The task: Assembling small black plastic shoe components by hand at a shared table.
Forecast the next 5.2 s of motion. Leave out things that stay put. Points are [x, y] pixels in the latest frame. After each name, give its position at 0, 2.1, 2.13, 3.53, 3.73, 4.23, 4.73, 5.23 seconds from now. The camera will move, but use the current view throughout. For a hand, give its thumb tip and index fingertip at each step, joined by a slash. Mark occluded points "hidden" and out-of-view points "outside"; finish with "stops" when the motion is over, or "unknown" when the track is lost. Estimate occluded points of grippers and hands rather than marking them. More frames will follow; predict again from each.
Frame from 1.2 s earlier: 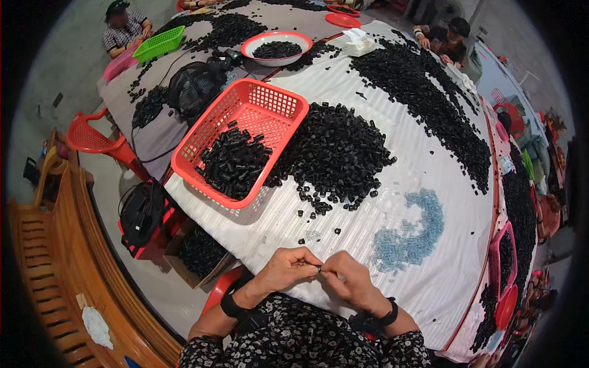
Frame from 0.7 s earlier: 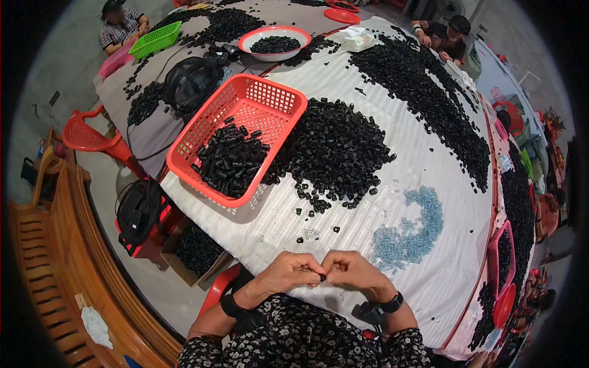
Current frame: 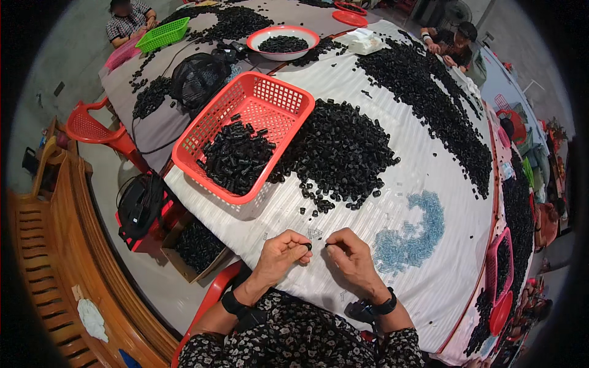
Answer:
handful of black plastic pieces: hidden hidden hidden [354, 173] [365, 174] [341, 187] [313, 208] [317, 198]
left hand: [304, 246]/[309, 242] [231, 178]/[227, 174] [227, 174]/[223, 169] [346, 180]/[363, 165] [370, 190]/[380, 170] [345, 203]/[351, 194] [306, 218]/[313, 199] [317, 212]/[326, 194]
right hand: [332, 248]/[330, 243] [376, 235]/[381, 230] [379, 236]/[384, 231] [342, 234]/[345, 232] stops

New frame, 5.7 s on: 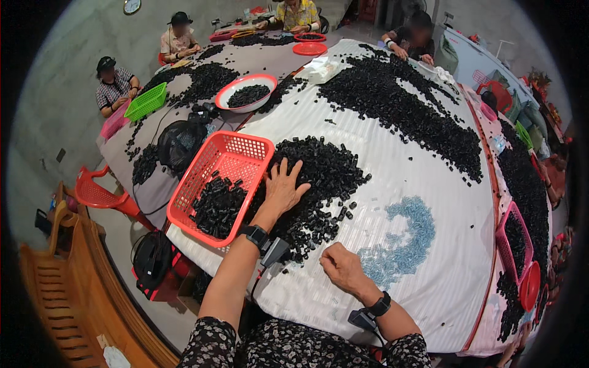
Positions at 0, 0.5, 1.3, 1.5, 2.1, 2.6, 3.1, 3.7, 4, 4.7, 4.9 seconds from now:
small black plastic shell: hidden hidden hidden hidden [293, 236] [310, 262] [301, 272] [300, 268] [305, 272] [298, 274] [299, 277]
handful of black plastic pieces: [302, 237] [302, 238] [303, 252] [303, 252] [303, 252] hidden hidden hidden hidden hidden hidden
left hand: [304, 185]/[298, 163] [302, 230]/[303, 218] [281, 253]/[286, 244] [292, 251]/[298, 242] [291, 239]/[290, 230] [304, 262]/[305, 257] [296, 269]/[298, 267] [294, 267]/[300, 263] [298, 271]/[301, 268] [298, 279]/[299, 272] [297, 281]/[298, 277]
right hand: [325, 259]/[328, 258] [325, 259]/[329, 256] [320, 248]/[321, 246] [317, 246]/[318, 243] [323, 242]/[321, 241] [317, 256]/[317, 253] [311, 272]/[310, 269] [309, 266]/[310, 265] [309, 265]/[310, 264] [308, 270]/[307, 270] [306, 275]/[305, 273]

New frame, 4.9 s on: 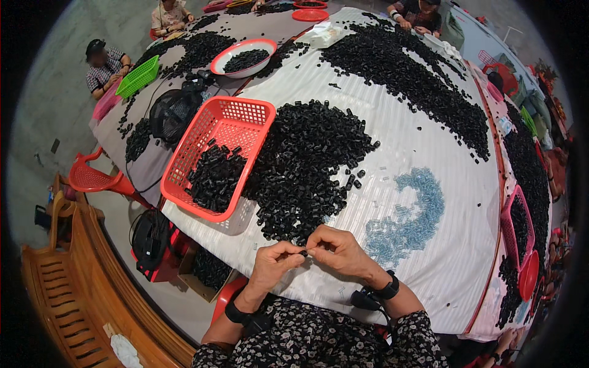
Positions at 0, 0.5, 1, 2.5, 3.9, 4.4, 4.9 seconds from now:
small black plastic shell: [304, 253] [306, 262] [283, 246] [300, 249] [303, 249] hidden hidden
left hand: [301, 258]/[302, 253] [305, 266]/[305, 261] [282, 249]/[285, 248] [297, 251]/[299, 248] [303, 253]/[303, 250] [303, 247]/[300, 248] [306, 251]/[301, 256]
right hand: [312, 251]/[310, 249] [309, 260]/[315, 259] [313, 253]/[309, 251] [317, 235]/[318, 233] [312, 250]/[310, 246] [304, 258]/[303, 243] [309, 260]/[303, 247]

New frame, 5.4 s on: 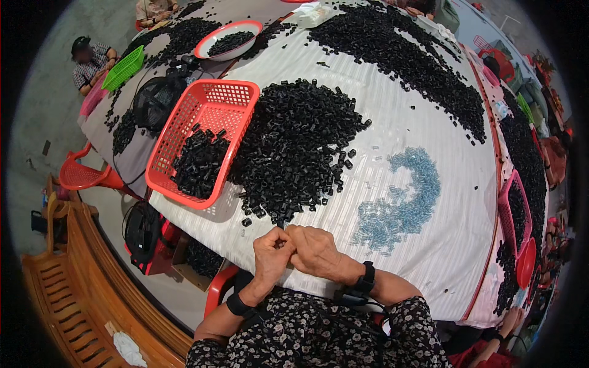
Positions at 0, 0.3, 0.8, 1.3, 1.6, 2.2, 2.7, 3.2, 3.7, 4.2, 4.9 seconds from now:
small black plastic shell: [247, 222] [247, 222] [247, 222] [247, 222] [248, 221] [281, 232] [295, 239] [297, 260] [294, 267] [297, 268] [282, 242]
tiny translucent blue insert: hidden hidden hidden hidden hidden [307, 226] [301, 237] hidden hidden hidden hidden
left hand: [295, 239]/[290, 243] [292, 231]/[291, 227] [184, 180]/[179, 170] [240, 223]/[246, 213] [247, 227]/[247, 218] [282, 232]/[284, 225] [287, 236]/[288, 232] [292, 259]/[293, 256] [289, 265]/[290, 261] [294, 265]/[293, 263] [277, 243]/[281, 238]
right hand: [295, 248]/[291, 232] [295, 244]/[294, 224] [370, 188]/[367, 181] [358, 179]/[359, 176] [349, 182]/[351, 179] [313, 227]/[312, 223] [303, 236]/[304, 232] [302, 259]/[305, 256] [299, 268]/[312, 261] [318, 211]/[316, 206] [310, 224]/[311, 217]

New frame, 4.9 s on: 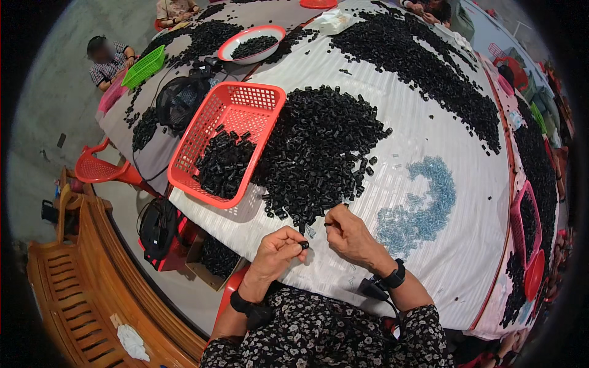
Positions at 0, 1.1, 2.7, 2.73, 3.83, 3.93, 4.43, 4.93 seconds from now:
small black plastic shell: [305, 245] [319, 235] hidden hidden hidden hidden hidden hidden
left hand: [298, 245]/[303, 241] [312, 238]/[313, 232] [319, 241]/[315, 243] [317, 240]/[315, 238] [208, 176]/[196, 173] [209, 176]/[195, 171] [229, 207]/[227, 202] [267, 213]/[265, 204]
right hand: [331, 228]/[332, 222] [326, 234]/[321, 231] [317, 255]/[313, 235] [315, 254]/[312, 233] [377, 211]/[380, 207] [375, 213]/[378, 209] [371, 205]/[371, 201] [365, 202]/[366, 201]

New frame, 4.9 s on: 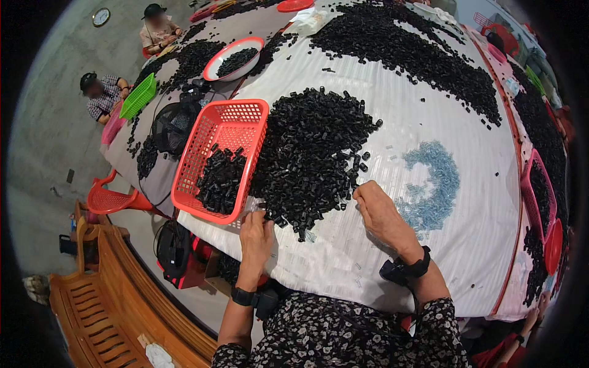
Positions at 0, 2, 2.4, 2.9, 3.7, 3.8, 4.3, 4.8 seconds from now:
small black plastic shell: hidden [323, 242] [316, 240] [313, 239] [318, 254] [317, 254] [325, 268] [319, 254]
left hand: [270, 223]/[265, 214] [319, 246]/[321, 239] [318, 244]/[313, 233] [313, 244]/[311, 236] [315, 256]/[318, 254] [316, 255]/[318, 253] [322, 269]/[322, 267] [314, 255]/[320, 251]
right hand: [360, 200]/[361, 198] [334, 237]/[334, 234] [335, 238]/[331, 235] [331, 237]/[333, 235] [323, 259]/[328, 254] [322, 257]/[328, 251] [322, 262]/[331, 262] [342, 227]/[341, 223]

